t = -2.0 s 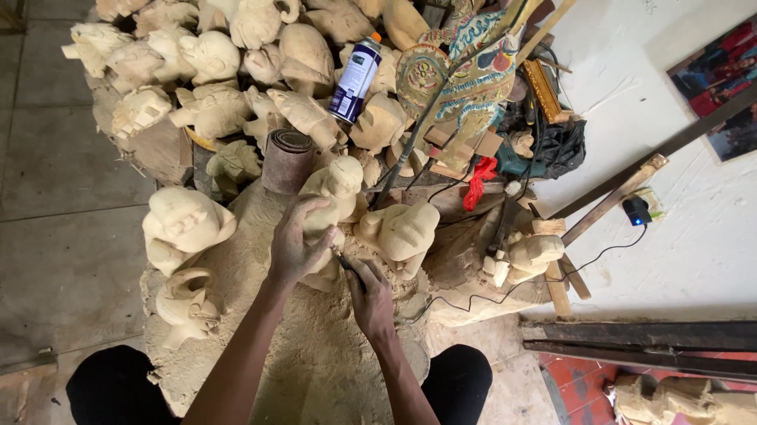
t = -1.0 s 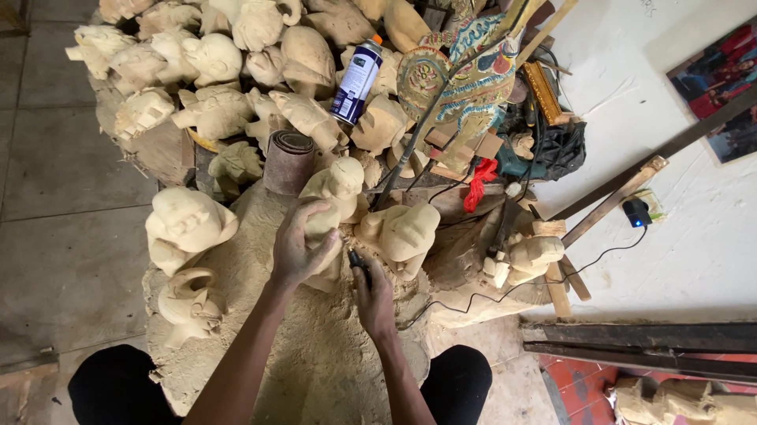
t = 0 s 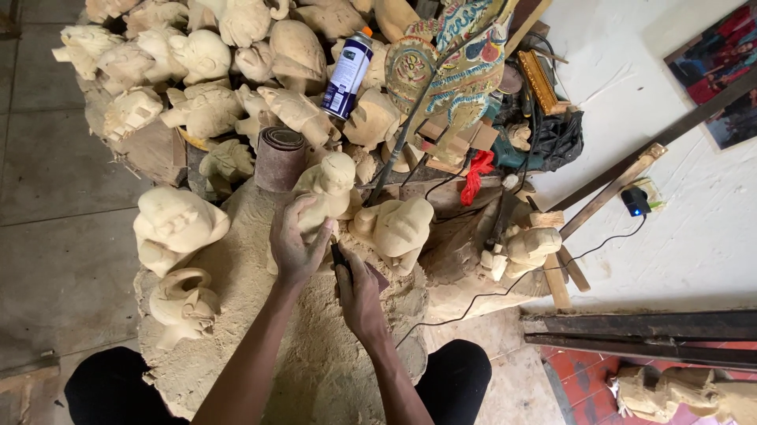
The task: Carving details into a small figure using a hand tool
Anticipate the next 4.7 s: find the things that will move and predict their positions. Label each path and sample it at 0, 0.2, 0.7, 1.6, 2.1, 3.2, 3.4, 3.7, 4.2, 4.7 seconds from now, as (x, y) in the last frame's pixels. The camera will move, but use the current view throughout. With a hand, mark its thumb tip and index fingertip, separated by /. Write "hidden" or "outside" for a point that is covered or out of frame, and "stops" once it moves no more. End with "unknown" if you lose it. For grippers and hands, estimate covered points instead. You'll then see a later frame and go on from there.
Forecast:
small pale wooden figurine: (309, 227) (307, 227) (308, 223) (308, 218) (308, 222) (317, 225) (316, 223) (322, 225) stops
black corded rotary carving tool: (339, 256) (337, 256) (336, 257) (337, 259) (334, 260) (346, 267) (344, 268) (342, 271) (334, 280) (343, 270)
right hand: (340, 267)/(337, 247) (337, 268)/(335, 249) (338, 268)/(334, 249) (335, 273)/(334, 253) (332, 273)/(332, 250) (335, 279)/(340, 263) (335, 279)/(340, 264) (335, 279)/(340, 262) (329, 284)/(329, 267) (336, 280)/(340, 265)

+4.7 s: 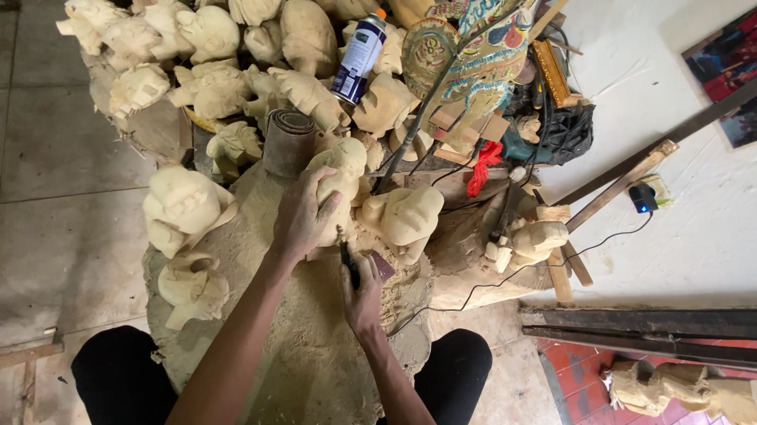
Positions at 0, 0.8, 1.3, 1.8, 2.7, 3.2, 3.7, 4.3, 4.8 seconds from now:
small pale wooden figurine: (332, 210) (329, 208) (328, 208) (329, 208) (326, 227) (329, 228) (328, 226) stops
black corded rotary carving tool: (348, 259) (349, 257) (346, 259) (336, 266) (358, 262) (358, 262) (357, 260) (360, 255) (362, 254)
right hand: (341, 268)/(345, 254) (338, 267)/(342, 250) (337, 270)/(341, 249) (329, 274)/(332, 251) (345, 274)/(352, 249) (356, 272)/(354, 251) (352, 267)/(350, 251) (357, 262)/(357, 244) (358, 261)/(359, 242)

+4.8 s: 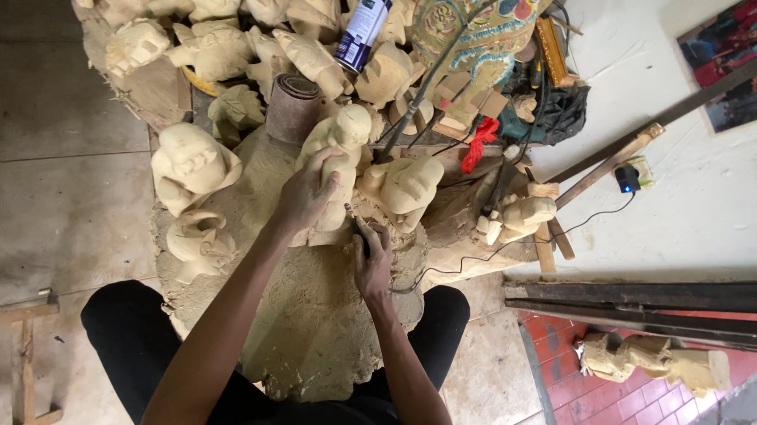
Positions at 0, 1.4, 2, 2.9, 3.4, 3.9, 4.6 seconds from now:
black corded rotary carving tool: (360, 230) (350, 240) (355, 231) (351, 235) (358, 229) (336, 240) (354, 230)
left hand: (341, 176)/(344, 151) (349, 173)/(350, 151) (347, 168)/(347, 146) (342, 164)/(343, 144) (340, 164)/(343, 145) (337, 164)/(341, 144) (334, 162)/(339, 143)
right hand: (355, 237)/(357, 218) (348, 243)/(348, 225) (352, 239)/(354, 220) (348, 243)/(349, 223) (353, 238)/(355, 218) (336, 251)/(334, 234) (349, 240)/(351, 221)

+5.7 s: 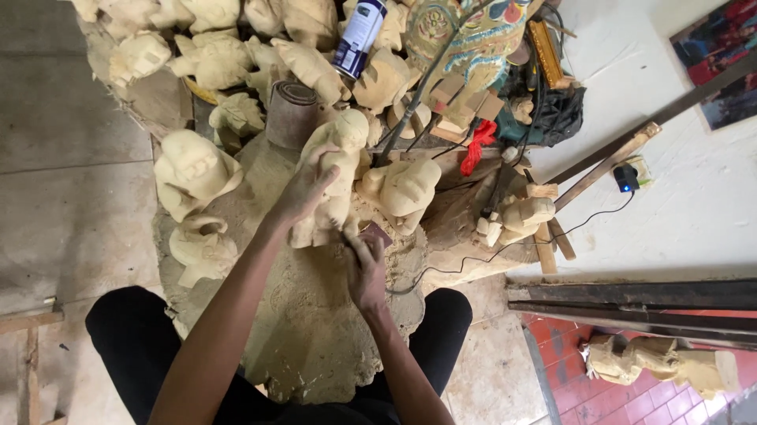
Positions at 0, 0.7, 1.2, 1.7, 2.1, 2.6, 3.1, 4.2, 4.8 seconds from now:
black corded rotary carving tool: (347, 240) (353, 223) (357, 232) (355, 236) (354, 232) (353, 231) (363, 228) (361, 225) (355, 231)
left hand: (345, 164)/(346, 146) (347, 172)/(345, 153) (352, 178)/(351, 156) (352, 177)/(351, 156) (353, 177)/(351, 157) (352, 176)/(351, 156) (343, 172)/(343, 150) (337, 194)/(329, 169) (342, 192)/(326, 168)
right hand: (344, 245)/(343, 226) (351, 232)/(349, 215) (349, 239)/(348, 227) (346, 243)/(344, 232) (346, 240)/(342, 230) (346, 241)/(343, 229) (358, 234)/(357, 222) (353, 230)/(353, 215) (346, 230)/(347, 227)

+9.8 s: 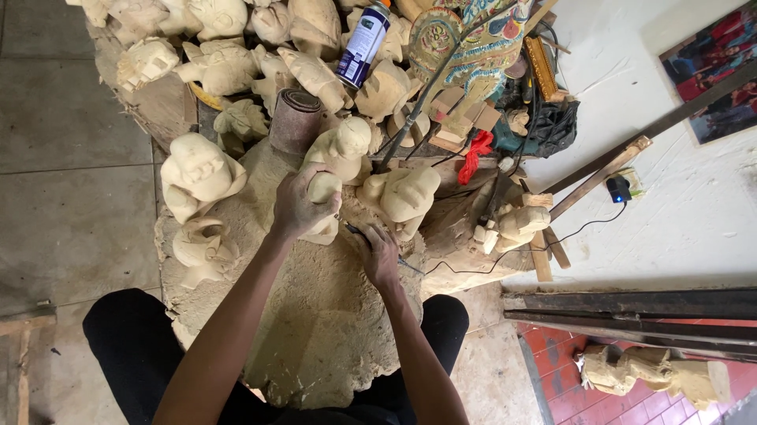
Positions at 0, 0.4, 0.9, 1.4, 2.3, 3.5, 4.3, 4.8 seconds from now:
left hand: (340, 202)/(331, 175) (339, 201)/(331, 175) (339, 201)/(329, 175) (339, 200)/(329, 174) (343, 196)/(331, 169) (341, 176)/(335, 158) (340, 178)/(337, 159) (340, 182)/(337, 162)

